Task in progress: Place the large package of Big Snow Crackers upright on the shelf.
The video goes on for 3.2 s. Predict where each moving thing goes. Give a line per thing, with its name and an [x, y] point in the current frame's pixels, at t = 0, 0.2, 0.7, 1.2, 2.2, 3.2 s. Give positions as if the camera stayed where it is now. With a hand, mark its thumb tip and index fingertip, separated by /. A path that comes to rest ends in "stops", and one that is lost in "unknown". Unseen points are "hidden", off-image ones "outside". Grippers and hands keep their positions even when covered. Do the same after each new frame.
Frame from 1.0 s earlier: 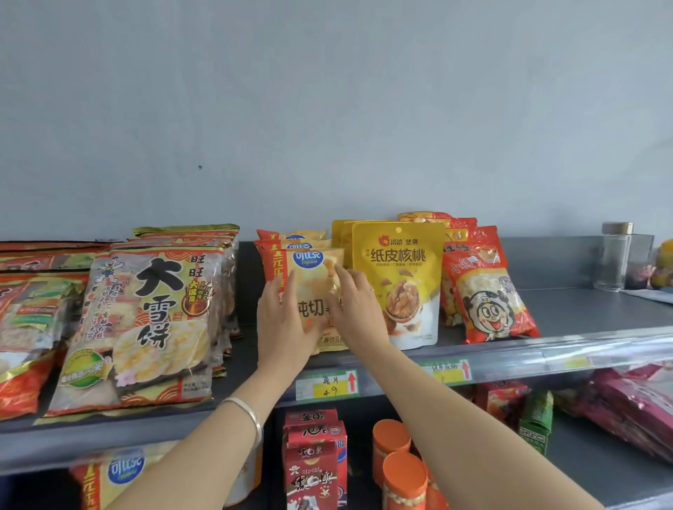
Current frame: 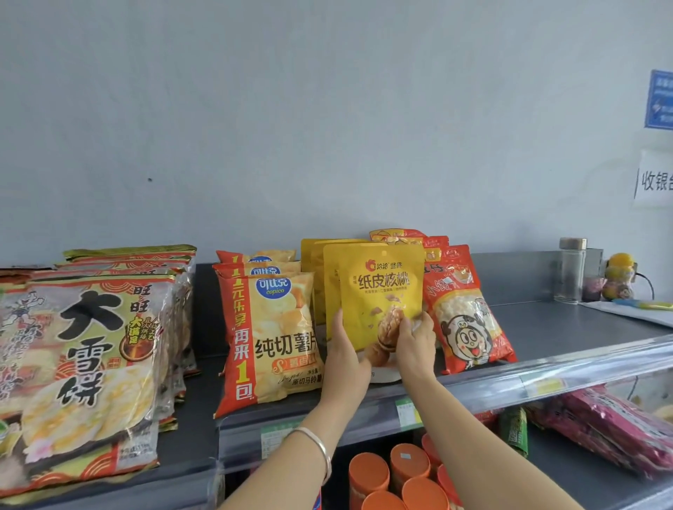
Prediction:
red Wangzai mini biscuit bag: [465, 310] [465, 310] [465, 310] [465, 310] [463, 300] [457, 297]
left hand: [364, 351]/[336, 303] [369, 346]/[331, 298] [360, 286]/[362, 254] [461, 298]/[457, 265] [468, 281]/[424, 276] [459, 315]/[416, 289]
right hand: [407, 316]/[424, 310] [404, 311]/[432, 306] [411, 266]/[418, 249] [465, 262]/[468, 249] [465, 270]/[469, 268] [458, 305]/[464, 281]

